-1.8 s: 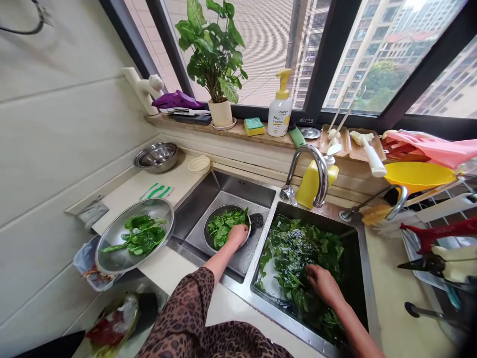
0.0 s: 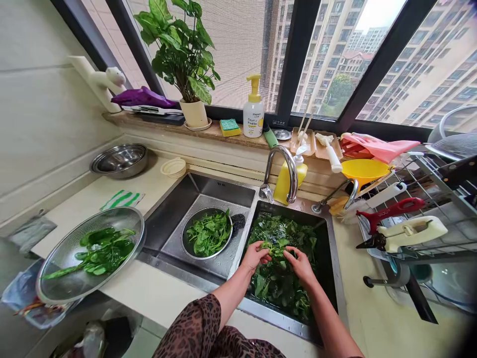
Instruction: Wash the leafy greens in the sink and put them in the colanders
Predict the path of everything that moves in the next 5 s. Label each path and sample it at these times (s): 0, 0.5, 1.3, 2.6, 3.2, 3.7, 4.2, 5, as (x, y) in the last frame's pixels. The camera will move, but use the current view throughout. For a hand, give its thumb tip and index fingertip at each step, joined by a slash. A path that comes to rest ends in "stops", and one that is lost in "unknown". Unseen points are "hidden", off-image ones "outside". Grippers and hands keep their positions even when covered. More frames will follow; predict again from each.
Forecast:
bunch of leafy greens: (277, 254) (272, 281) (279, 261) (271, 254) (272, 251) (275, 262) (290, 257) (282, 252)
left hand: (270, 250)/(270, 247) (274, 282)/(269, 281) (267, 251)/(264, 242) (272, 257)/(268, 251) (262, 252)/(265, 241) (271, 260)/(268, 256) (271, 241)/(271, 240) (270, 251)/(266, 238)
right hand: (284, 251)/(283, 251) (277, 278)/(274, 279) (291, 256)/(293, 256) (275, 254)/(274, 248) (283, 251)/(280, 243) (282, 259)/(285, 261) (300, 252)/(295, 254) (294, 252)/(293, 249)

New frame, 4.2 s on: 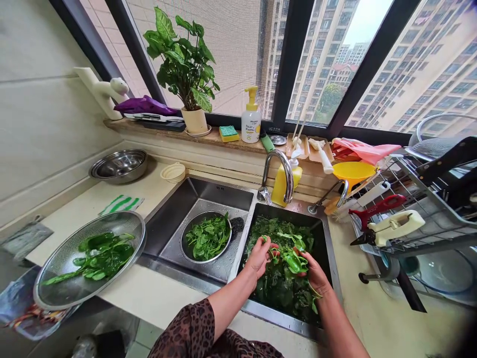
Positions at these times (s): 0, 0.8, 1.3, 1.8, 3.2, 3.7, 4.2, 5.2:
bunch of leafy greens: (288, 256) (281, 251) (274, 251) (276, 268) (287, 263) (272, 256) (275, 267) (270, 240)
left hand: (271, 240)/(271, 241) (270, 250)/(265, 239) (265, 250)/(261, 242) (268, 264)/(273, 257) (293, 268)/(288, 257) (277, 249)/(270, 244) (273, 261)/(270, 260) (270, 236)/(267, 231)
right hand: (298, 251)/(293, 253) (292, 251)/(292, 248) (290, 253)/(288, 253) (278, 269)/(278, 272) (299, 237)/(298, 241) (283, 257)/(283, 255) (286, 271)/(282, 272) (292, 256)/(289, 253)

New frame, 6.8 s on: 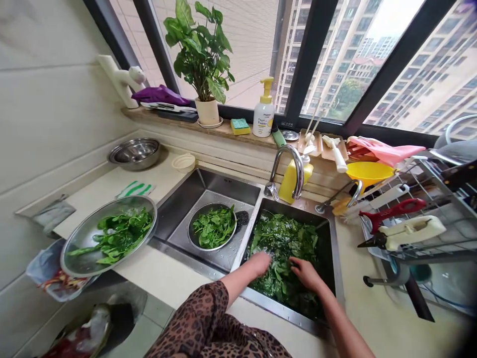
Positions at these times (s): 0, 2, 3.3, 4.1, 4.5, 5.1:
small bunch of leafy greens: hidden (276, 266) (278, 261) (265, 244) (264, 244) (274, 253)
right hand: (292, 268)/(287, 259) (282, 270)/(280, 269) (275, 265)/(278, 268) (268, 285)/(262, 277) (271, 279)/(272, 278) (283, 253)/(282, 246)

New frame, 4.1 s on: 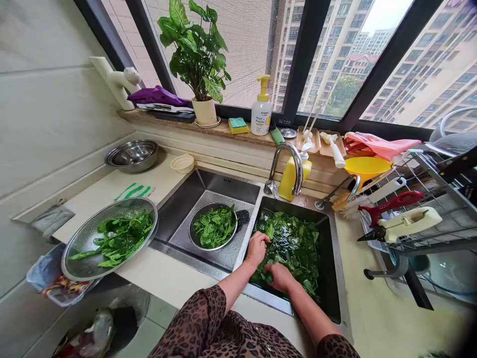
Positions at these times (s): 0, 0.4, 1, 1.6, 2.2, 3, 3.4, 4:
small bunch of leafy greens: (266, 242) (266, 242) (276, 250) (265, 242) (274, 254) (275, 257) (268, 251) (266, 251)
left hand: (262, 244)/(270, 244) (268, 241)/(271, 245) (278, 255)/(275, 250) (268, 238)/(269, 241) (266, 248)/(264, 246) (279, 256)/(276, 248) (269, 244)/(267, 243) (274, 246)/(269, 238)
right hand: (270, 282)/(265, 274) (273, 277)/(274, 275) (285, 250)/(283, 243) (267, 253)/(264, 250) (272, 260)/(273, 258) (282, 252)/(284, 247) (279, 265)/(273, 259) (274, 261)/(274, 261)

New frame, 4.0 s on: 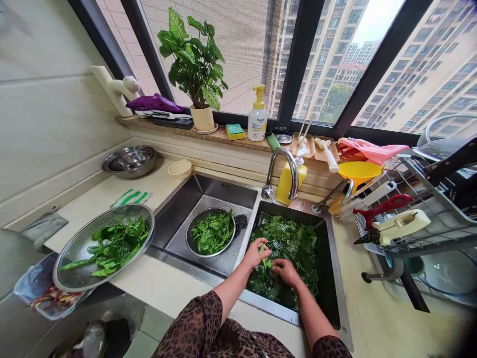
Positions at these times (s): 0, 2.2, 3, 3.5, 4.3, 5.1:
small bunch of leafy greens: (265, 256) hidden (273, 256) (262, 244) (269, 256) (267, 258)

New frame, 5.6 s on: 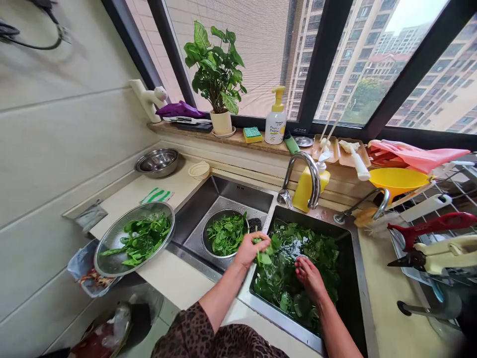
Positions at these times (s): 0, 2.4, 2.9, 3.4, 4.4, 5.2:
bunch of leafy greens: hidden (286, 292) (290, 266) (295, 272) (296, 263) (293, 261)
left hand: (269, 243)/(269, 242) (280, 303)/(284, 294) (287, 261)/(286, 256) (287, 273)/(289, 266) (290, 249)/(286, 251) (290, 253)/(287, 253)
right hand: (298, 258)/(296, 259) (293, 291)/(289, 279) (300, 271)/(299, 254) (304, 266)/(301, 262) (301, 275)/(299, 265) (303, 267)/(300, 259)

